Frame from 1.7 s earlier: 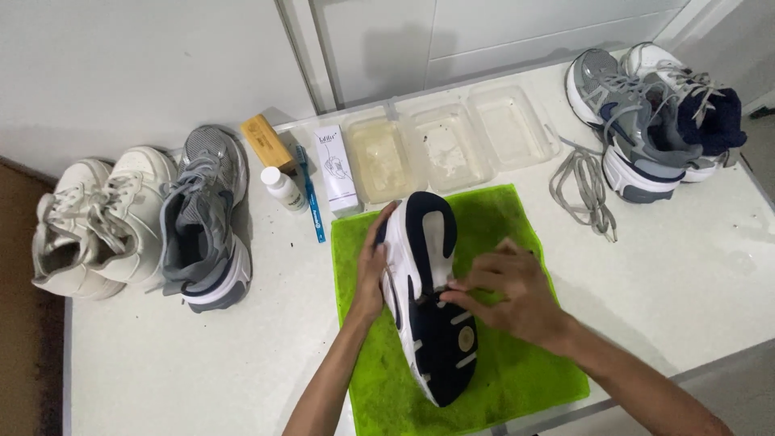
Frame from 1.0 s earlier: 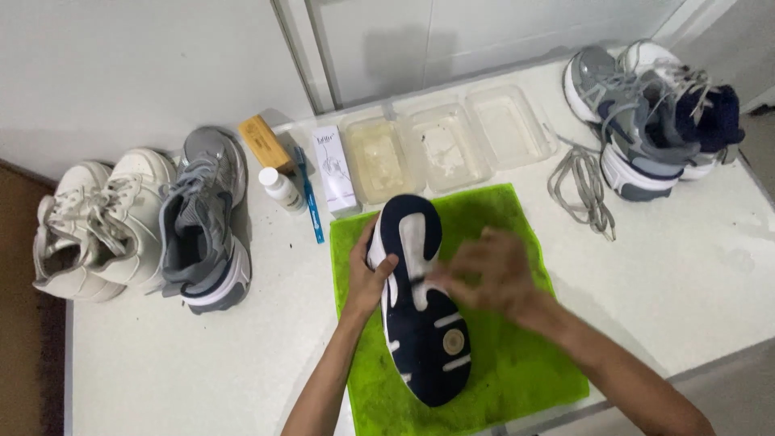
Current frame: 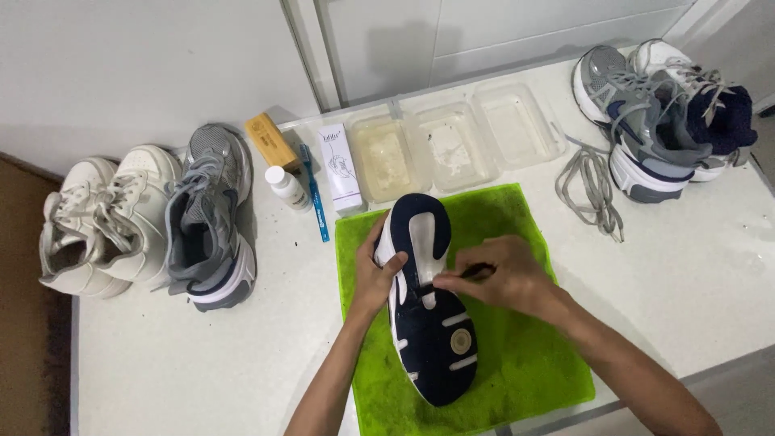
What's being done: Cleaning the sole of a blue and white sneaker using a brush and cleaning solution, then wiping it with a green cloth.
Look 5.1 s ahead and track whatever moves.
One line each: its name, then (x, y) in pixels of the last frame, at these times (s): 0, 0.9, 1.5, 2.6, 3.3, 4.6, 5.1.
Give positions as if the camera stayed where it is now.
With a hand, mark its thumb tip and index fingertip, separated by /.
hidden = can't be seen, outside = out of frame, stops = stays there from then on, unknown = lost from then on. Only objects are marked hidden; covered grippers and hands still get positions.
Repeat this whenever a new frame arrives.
black toothbrush: (473, 272) (494, 280) (483, 284) (466, 291) (467, 299) (469, 289) (473, 286)
right hand: (438, 290)/(458, 285) (467, 286)/(479, 292) (448, 289)/(464, 285) (425, 292)/(441, 300) (426, 306)/(449, 317) (429, 293)/(447, 303) (430, 292)/(451, 297)

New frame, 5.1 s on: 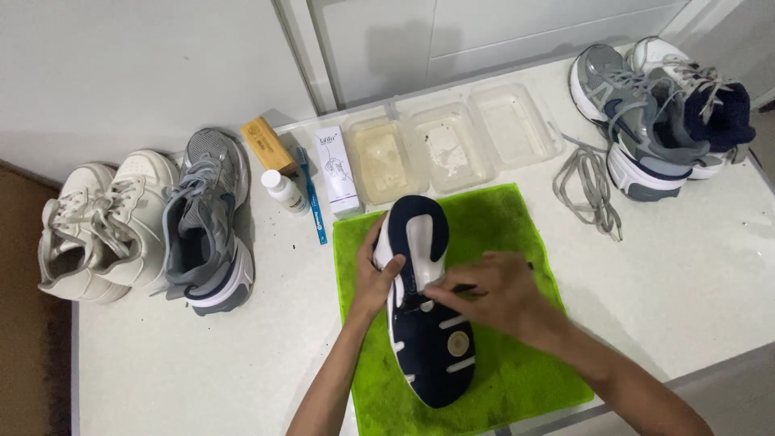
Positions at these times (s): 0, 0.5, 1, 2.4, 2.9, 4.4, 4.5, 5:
black toothbrush: (467, 288) (470, 289) (463, 298) (496, 283) stops
right hand: (425, 294)/(445, 299) (436, 294)/(457, 302) (425, 303)/(445, 307) (461, 296)/(479, 300) (466, 297)/(484, 304) (465, 300)/(478, 302) (471, 292)/(484, 292) (467, 294)/(479, 294)

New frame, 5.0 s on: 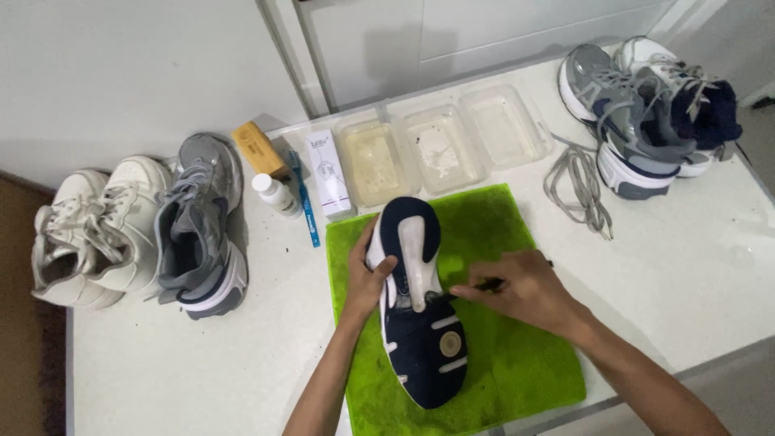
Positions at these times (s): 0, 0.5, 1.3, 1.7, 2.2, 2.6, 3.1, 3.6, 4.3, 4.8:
black toothbrush: (489, 283) (488, 279) (488, 279) (486, 279) (526, 220) (515, 247) (421, 333) (439, 343) (464, 300) (447, 303)
green cloth: (455, 315) (455, 315) (455, 315) (455, 315) (455, 315) (447, 318) (422, 325) stops
right hand: (458, 294)/(471, 294) (455, 292)/(465, 290) (456, 288)/(470, 288) (452, 298)/(468, 293) (497, 243)/(524, 232) (468, 294)/(503, 284) (386, 380)/(414, 333) (405, 355)/(414, 322) (427, 323)/(432, 291) (445, 307)/(407, 276)

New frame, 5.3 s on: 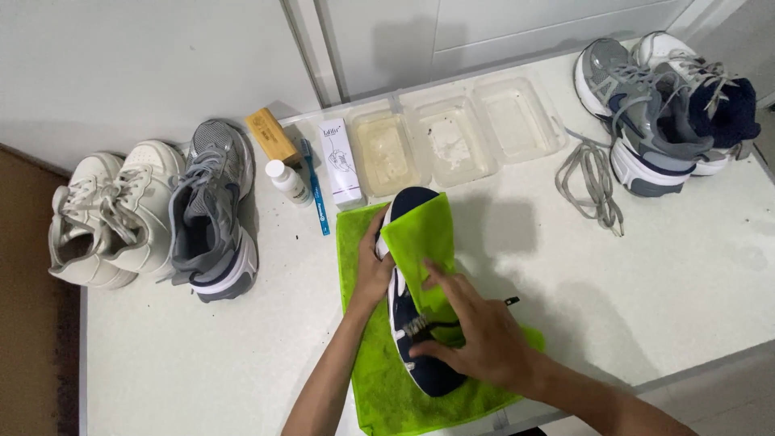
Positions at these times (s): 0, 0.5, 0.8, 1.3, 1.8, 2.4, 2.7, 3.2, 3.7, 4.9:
navy and white sneaker: (420, 293) (426, 292) (423, 294) (421, 295) (422, 293) (425, 291) (426, 291) (422, 290) (423, 291) (391, 274)
black toothbrush: (460, 319) (501, 251) (449, 311) (460, 313) (494, 320) (492, 300) (490, 293) (586, 289) (631, 351) (430, 152)
green cloth: (434, 311) (443, 310) (435, 310) (433, 311) (432, 310) (436, 309) (437, 310) (450, 306) (464, 308) (464, 308)
left hand: (399, 245)/(396, 201) (403, 239)/(396, 201) (394, 247)/(391, 203) (399, 245)/(396, 205) (398, 244)/(395, 201) (403, 243)/(396, 202) (405, 243)/(396, 204) (398, 247)/(391, 204) (398, 247)/(388, 204) (349, 241)/(330, 204)
right hand: (411, 350)/(427, 258) (481, 250)/(469, 246) (446, 309)/(399, 280) (450, 303)/(400, 288) (493, 326)/(438, 291) (471, 301)/(447, 288) (486, 297)/(451, 288) (537, 323)/(544, 227) (590, 410)/(569, 282) (409, 153)/(407, 149)

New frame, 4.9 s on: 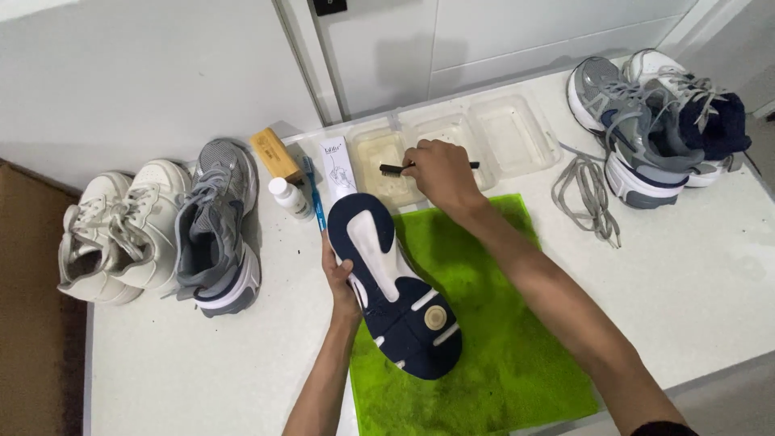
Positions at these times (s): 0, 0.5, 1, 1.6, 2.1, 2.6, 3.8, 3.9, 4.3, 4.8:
black toothbrush: (429, 167) (469, 234) (440, 281) (453, 269) (466, 263) (458, 267) (465, 270) (467, 265) stops
left hand: (349, 255)/(331, 218) (357, 250)/(342, 210) (361, 250)/(343, 212) (366, 246)/(348, 212) stops
right hand: (408, 168)/(406, 164) (435, 249)/(437, 245) (402, 292)/(421, 307) (428, 283)/(444, 293) (445, 272)/(458, 283) (431, 273)/(445, 290) (446, 281)/(454, 295) (448, 270)/(451, 281) (437, 270)/(447, 287) (431, 267)/(449, 282)

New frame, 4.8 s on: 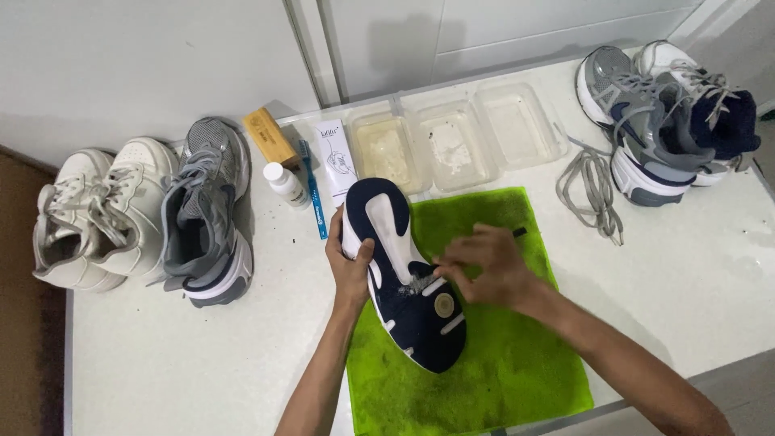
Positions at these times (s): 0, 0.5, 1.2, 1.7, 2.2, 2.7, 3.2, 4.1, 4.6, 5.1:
right hand: (433, 262)/(451, 278) (427, 269)/(457, 281) (427, 268)/(456, 278) (439, 262)/(456, 274) (443, 258)/(466, 273) (453, 263)/(470, 277) (450, 265)/(474, 277) (438, 272)/(451, 283) (430, 277)/(446, 287) (428, 284)/(448, 291)

